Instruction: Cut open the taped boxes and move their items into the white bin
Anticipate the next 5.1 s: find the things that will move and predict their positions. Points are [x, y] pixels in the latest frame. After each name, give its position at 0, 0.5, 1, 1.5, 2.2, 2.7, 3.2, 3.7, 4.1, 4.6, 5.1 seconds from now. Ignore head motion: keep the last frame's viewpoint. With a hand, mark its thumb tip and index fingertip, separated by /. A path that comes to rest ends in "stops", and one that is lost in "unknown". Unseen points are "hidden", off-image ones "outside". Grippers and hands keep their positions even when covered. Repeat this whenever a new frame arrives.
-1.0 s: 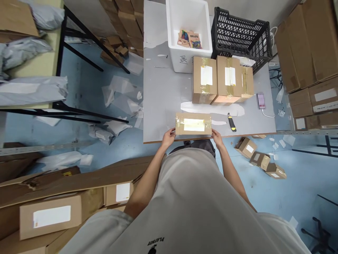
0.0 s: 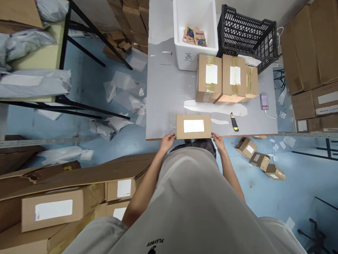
small taped cardboard box: [193, 127] [195, 123] [194, 126] [193, 126] [191, 125] [192, 125] [192, 122] [191, 125] [191, 124] [200, 122] [191, 122]
left hand: [175, 136]/[176, 135] [178, 136]/[179, 134] [177, 129]/[177, 126] [176, 137]/[178, 133] [174, 128]/[175, 128] [173, 136]/[175, 133] [170, 126]/[173, 124] [172, 126]/[173, 124] [172, 125]/[173, 125] [183, 121]/[184, 125] [179, 122]/[177, 123]
right hand: [211, 133]/[210, 133] [211, 133]/[210, 131] [212, 130]/[210, 126] [209, 133]/[208, 131] [210, 129]/[208, 127] [207, 134]/[206, 133] [212, 127]/[210, 125] [208, 126]/[207, 124] [205, 128]/[202, 124] [217, 123]/[216, 121] [204, 122]/[203, 122]

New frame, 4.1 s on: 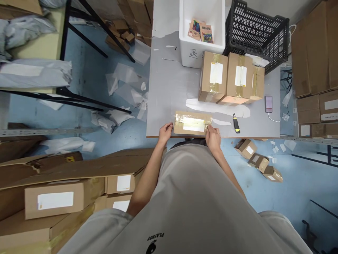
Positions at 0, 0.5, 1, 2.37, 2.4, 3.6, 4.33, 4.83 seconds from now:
small taped cardboard box: [192, 123] [202, 123] [193, 122] [199, 125] [198, 125] [210, 125] [203, 121] [193, 122]
left hand: [173, 124]/[174, 124] [185, 121]/[185, 124] [180, 122]/[179, 122] [183, 124]/[181, 124] [182, 123]/[180, 124] [214, 146]/[218, 136] [188, 125]/[187, 123] [178, 123]/[179, 122]
right hand: [206, 130]/[204, 124] [218, 126]/[217, 123] [206, 123]/[205, 123] [214, 127]/[216, 122] [214, 127]/[215, 122] [223, 127]/[219, 129] [213, 126]/[217, 122] [179, 143]/[182, 130]

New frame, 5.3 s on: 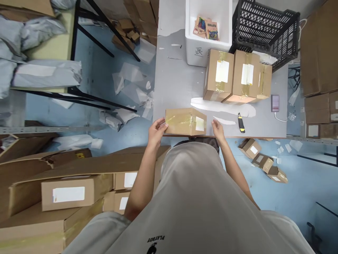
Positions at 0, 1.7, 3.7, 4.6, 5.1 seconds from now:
small taped cardboard box: [185, 122] [199, 125] [203, 124] stops
black and yellow utility knife: [241, 123] [241, 123] [238, 117] [199, 125] [198, 124]
left hand: [169, 124]/[164, 119] [211, 83]/[201, 80] [192, 122]/[184, 111] [190, 130]/[190, 117] [191, 130]/[191, 117]

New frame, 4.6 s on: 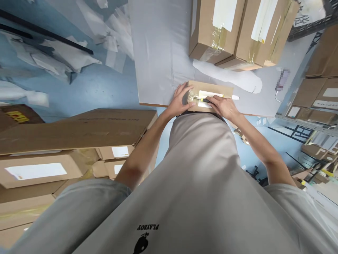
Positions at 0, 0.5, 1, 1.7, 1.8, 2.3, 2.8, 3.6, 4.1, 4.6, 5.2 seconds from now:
small taped cardboard box: [209, 97] [210, 97] [210, 97] [210, 96] [210, 96] [208, 96] [207, 95] [209, 96] [209, 97] [202, 97] [203, 96]
black and yellow utility knife: [208, 100] [206, 100] [204, 98] [209, 99] [213, 100] [207, 98] [204, 99] [238, 101] [242, 102] [241, 102] [239, 101]
left hand: [196, 105]/[193, 87] [197, 105]/[194, 87] [198, 105]/[196, 86] [198, 104]/[195, 86] [198, 104]/[195, 86] [198, 104]/[194, 85] [198, 103]/[192, 85] [200, 104]/[194, 87] [201, 99]/[195, 87] [192, 94]/[186, 84] [188, 89]/[180, 84]
right hand: [208, 104]/[206, 99] [207, 103]/[206, 98] [203, 100]/[204, 96] [204, 103]/[205, 96] [209, 103]/[209, 96] [207, 101]/[206, 96] [204, 104]/[202, 97] [239, 104]/[237, 102] [241, 103]/[237, 101] unknown

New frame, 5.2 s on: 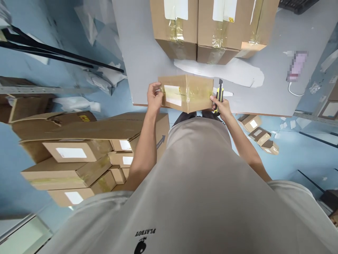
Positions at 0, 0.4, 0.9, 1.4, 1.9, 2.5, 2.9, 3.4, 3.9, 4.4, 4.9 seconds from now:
small taped cardboard box: [186, 94] [210, 92] [208, 93] [209, 91] [209, 91] [210, 92] [210, 93] [210, 93] [212, 91] [211, 89] [210, 89]
black and yellow utility knife: [219, 96] [234, 87] [225, 97] [200, 102] [200, 102] [196, 102] [197, 107] [220, 106] [236, 102] [228, 101] [229, 101]
left hand: [165, 88]/[161, 84] [195, 92]/[193, 89] [196, 83]/[195, 80] [196, 82]/[194, 82] [195, 82]/[194, 82] [195, 83]/[195, 83] [194, 82]/[195, 83] [194, 82]/[195, 82] [223, 93]/[223, 89] [226, 97]/[225, 95] [225, 96]/[226, 95]
right hand: [208, 94]/[212, 98] [225, 91]/[229, 95] [217, 100]/[223, 92] [200, 107]/[200, 96] [199, 107]/[200, 97] [197, 111]/[201, 101] [198, 116]/[200, 106] [217, 110]/[220, 101] [234, 104]/[231, 101] [228, 104]/[226, 99] [229, 104]/[229, 99]

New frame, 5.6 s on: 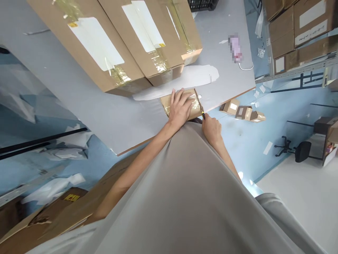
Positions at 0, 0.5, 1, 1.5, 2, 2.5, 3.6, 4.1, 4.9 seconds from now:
small taped cardboard box: [182, 105] [168, 110] [160, 112] [172, 106] [171, 105] [170, 105] [174, 105] [166, 111] [176, 100]
black and yellow utility knife: [203, 115] [204, 104] [189, 103] [198, 92] [166, 112] [165, 110] [198, 93] [204, 87] [197, 87]
left hand: [193, 103]/[196, 102] [172, 115]/[170, 103] [142, 125]/[135, 114] [161, 116]/[148, 107] [162, 118]/[154, 107] [161, 118]/[154, 106] [162, 116]/[154, 106] [150, 118]/[140, 113] [165, 109]/[159, 101]
right hand: [205, 120]/[205, 119] [199, 103]/[201, 107] [180, 102]/[186, 104] [193, 95]/[193, 92] [167, 115]/[162, 109] [166, 112]/[163, 108] [203, 92]/[201, 92] [198, 93]/[202, 93] [189, 93]/[194, 94]

